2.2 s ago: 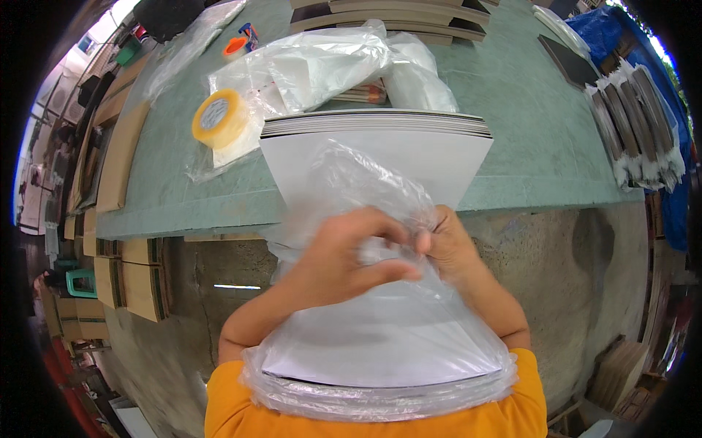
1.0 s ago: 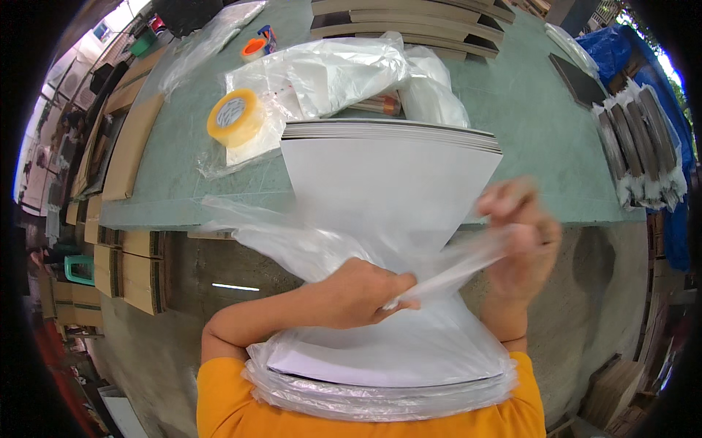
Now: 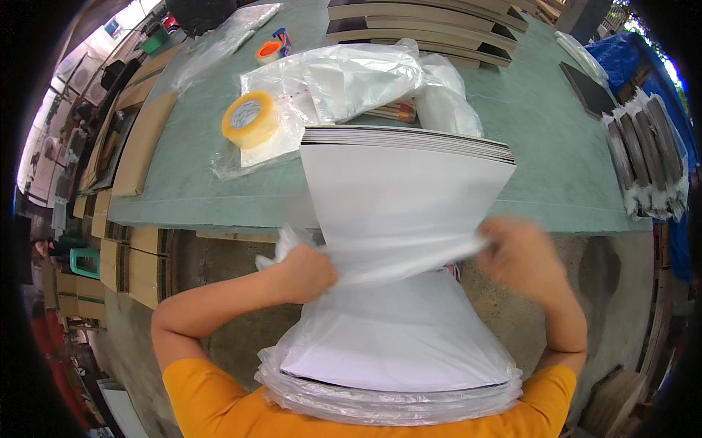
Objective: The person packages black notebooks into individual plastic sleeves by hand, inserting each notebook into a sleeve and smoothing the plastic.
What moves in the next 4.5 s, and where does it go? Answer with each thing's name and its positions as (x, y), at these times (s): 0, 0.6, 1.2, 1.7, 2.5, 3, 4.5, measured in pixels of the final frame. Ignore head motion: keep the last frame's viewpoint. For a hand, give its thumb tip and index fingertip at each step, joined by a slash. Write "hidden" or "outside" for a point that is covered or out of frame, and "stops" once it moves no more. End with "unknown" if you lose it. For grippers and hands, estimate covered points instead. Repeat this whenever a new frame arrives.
black and white notebook: (401, 197) (402, 224) (393, 320) (391, 332) stops
clear plastic sleeve: (400, 261) (403, 214) (393, 319) (391, 332) stops
clear plastic sleeve: hidden hidden hidden hidden (386, 236) (415, 233) (426, 219)
clear plastic sleeve: (283, 250) (279, 225) (303, 283) (269, 284) hidden hidden (260, 246)
left hand: (326, 284)/(322, 277) (280, 209)/(298, 179) (330, 262)/(328, 252) (383, 271)/(380, 275) (369, 226)/(380, 188) (415, 270)/(420, 242) (179, 218)/(170, 200)
right hand: (498, 264)/(497, 243) (534, 250)/(537, 217) (463, 263)/(462, 259) (407, 300)/(405, 283) (436, 265)/(434, 251) (445, 268)/(448, 265) (514, 215)/(508, 225)

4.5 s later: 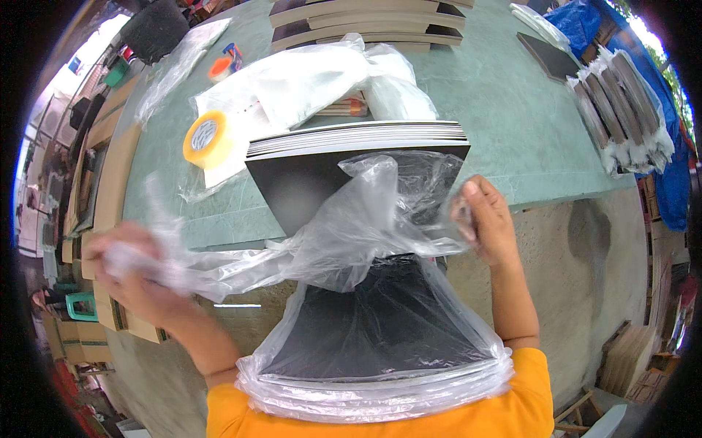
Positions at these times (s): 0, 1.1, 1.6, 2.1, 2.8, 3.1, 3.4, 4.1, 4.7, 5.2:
black and white notebook: (356, 197) (356, 197) (356, 197) (351, 212) (384, 303) (369, 314) (379, 329) (369, 338) stops
clear plastic sleeve: (367, 214) (407, 256) (364, 257) (348, 203) (384, 305) (371, 317) (379, 329) (369, 338) stops
clear plastic sleeve: (219, 272) (270, 263) (242, 254) (228, 291) (223, 312) (251, 274) (239, 289) (352, 252) (368, 235) (412, 256)
left hand: (140, 260)/(130, 244) (312, 301)/(314, 298) (292, 293)/(291, 283) (228, 207)/(247, 168) (312, 270)/(312, 269) (293, 326)/(303, 314) (352, 280)/(351, 277) (340, 232)/(350, 206) (383, 264)/(372, 260) (408, 299)/(400, 279)
right hand: (469, 189)/(466, 200) (459, 288)/(455, 272) (456, 253)/(450, 238) (500, 199)/(480, 163) (429, 255)/(428, 254) (477, 285)/(457, 286) (393, 294)/(390, 278) (386, 252)/(384, 218) (405, 228)/(398, 248) (459, 255)/(445, 204)

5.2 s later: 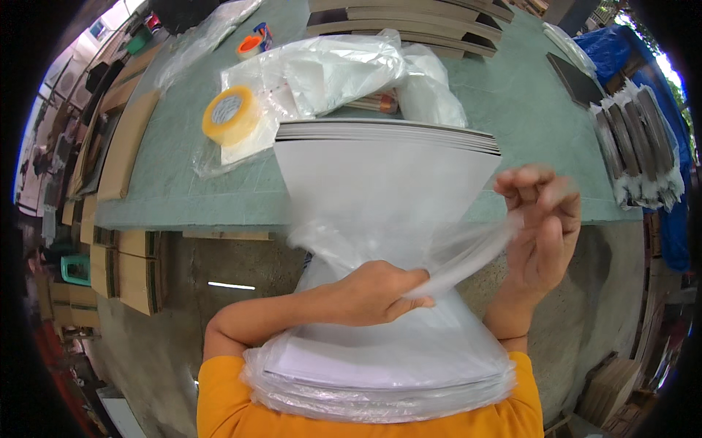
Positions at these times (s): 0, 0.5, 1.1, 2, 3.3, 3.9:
black and white notebook: (384, 188) (384, 188) (384, 188) (391, 271) (369, 301) (367, 307)
clear plastic sleeve: (439, 257) (436, 267) (448, 224) (390, 271) (372, 300) (369, 307)
bunch of clear plastic sleeves: hidden hidden hidden hidden (377, 59) (356, 13)
left hand: (424, 300)/(418, 279) (383, 264)/(386, 264) (320, 271)/(310, 266) (312, 262)/(314, 262) (421, 86)/(410, 76) outside
right hand: (493, 261)/(484, 212) (454, 312)/(423, 300) (513, 207)/(516, 186) (434, 260)/(431, 253) (387, 278)/(380, 270) (387, 277)/(382, 269)

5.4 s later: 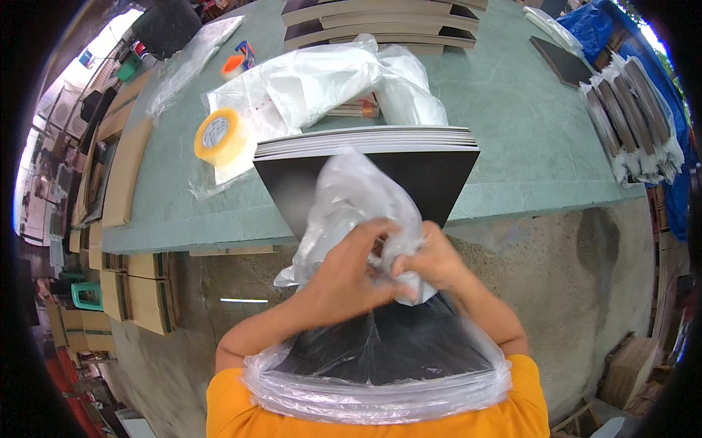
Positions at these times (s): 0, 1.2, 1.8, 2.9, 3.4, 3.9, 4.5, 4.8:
black and white notebook: (367, 197) (367, 197) (367, 197) (367, 197) (367, 197) (367, 197) (367, 214) (374, 274)
clear plastic sleeve: hidden (399, 239) (395, 241) (376, 242) (360, 299) (375, 253) (362, 208) (372, 272)
bunch of clear plastic sleeves: (351, 214) (280, 239) (254, 219) (262, 233) (296, 259) (262, 248) (279, 249) (257, 300)
left hand: (391, 270)/(381, 236) (388, 262)/(376, 255) (374, 277)/(366, 261) (380, 267)/(386, 257) (305, 338)/(321, 334) (305, 286)/(305, 276) (248, 210)/(266, 169) (255, 269)/(274, 252)
right hand: (401, 254)/(392, 244) (455, 220)/(430, 226) (418, 221)/(414, 238) (392, 273)/(395, 243) (431, 314)/(429, 305) (454, 262)/(444, 249) (503, 202)/(489, 165) (493, 265)/(479, 254)

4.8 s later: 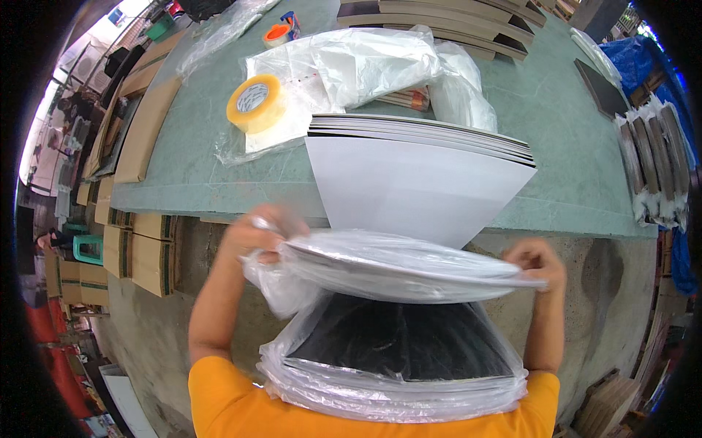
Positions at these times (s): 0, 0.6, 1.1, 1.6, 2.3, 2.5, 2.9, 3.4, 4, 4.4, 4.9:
black and white notebook: (406, 270) (406, 261) (398, 331) stops
clear plastic sleeve: (406, 268) (407, 261) (398, 331) stops
clear plastic sleeve: hidden hidden hidden (408, 238) (407, 237) (433, 223) (404, 244) (371, 220) (382, 248) (350, 217) (456, 236)
bunch of clear plastic sleeves: (280, 283) (278, 267) (307, 244) (324, 272) (333, 254) (309, 257) (265, 241) (275, 230) (288, 273) (268, 266) (257, 246)
left hand: (283, 249)/(304, 234) (294, 227)/(306, 218) (391, 259)/(390, 253) (385, 230)/(383, 225) (354, 196)/(340, 191) (425, 260)/(411, 251) (280, 170)/(280, 175) (285, 195)/(282, 200) (354, 222)/(347, 220) (274, 173)/(264, 169) (433, 246)/(420, 244)
right hand: (520, 278)/(508, 265) (505, 250)/(494, 250) (411, 285)/(412, 273) (410, 267)/(400, 231) (439, 227)/(441, 228) (436, 228)/(434, 232) (463, 229)/(450, 232) (451, 235)/(438, 250) (418, 213)/(423, 220) (478, 215)/(466, 225) (442, 250)/(449, 199)

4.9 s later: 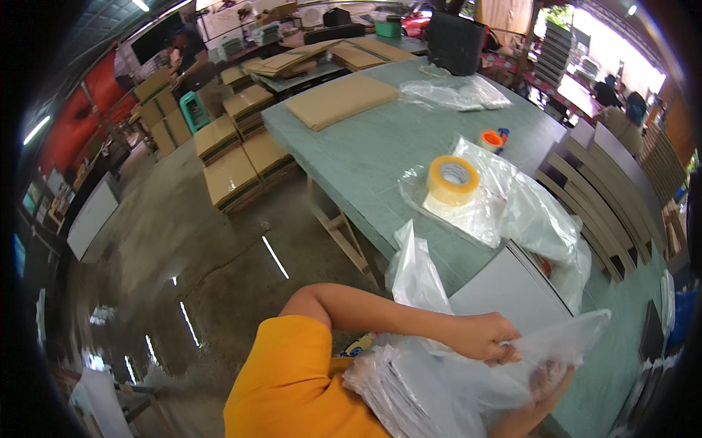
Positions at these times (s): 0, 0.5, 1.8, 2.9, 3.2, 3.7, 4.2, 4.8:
black and white notebook: (507, 301) (507, 301) (468, 369) (409, 406) (442, 399) stops
clear plastic sleeve: (537, 356) (473, 360) (470, 368) (409, 406) (442, 399) stops
bunch of clear plastic sleeves: (417, 274) (412, 328) (396, 308) (445, 322) (502, 351) (479, 347) (487, 361) (500, 360)
left hand: (523, 354)/(509, 351) (467, 365)/(458, 370) (421, 306)/(437, 306) (505, 368)/(509, 356) (509, 338)/(513, 326) (475, 324)/(484, 307) (490, 363)/(512, 339) (490, 351)/(508, 325)
right hand: (501, 368)/(525, 342) (483, 414)/(490, 408) (514, 422)/(519, 412) (450, 379)/(451, 365) (489, 371)/(502, 347) (500, 365)/(498, 369) (515, 367)/(518, 363) (508, 399)/(514, 396)

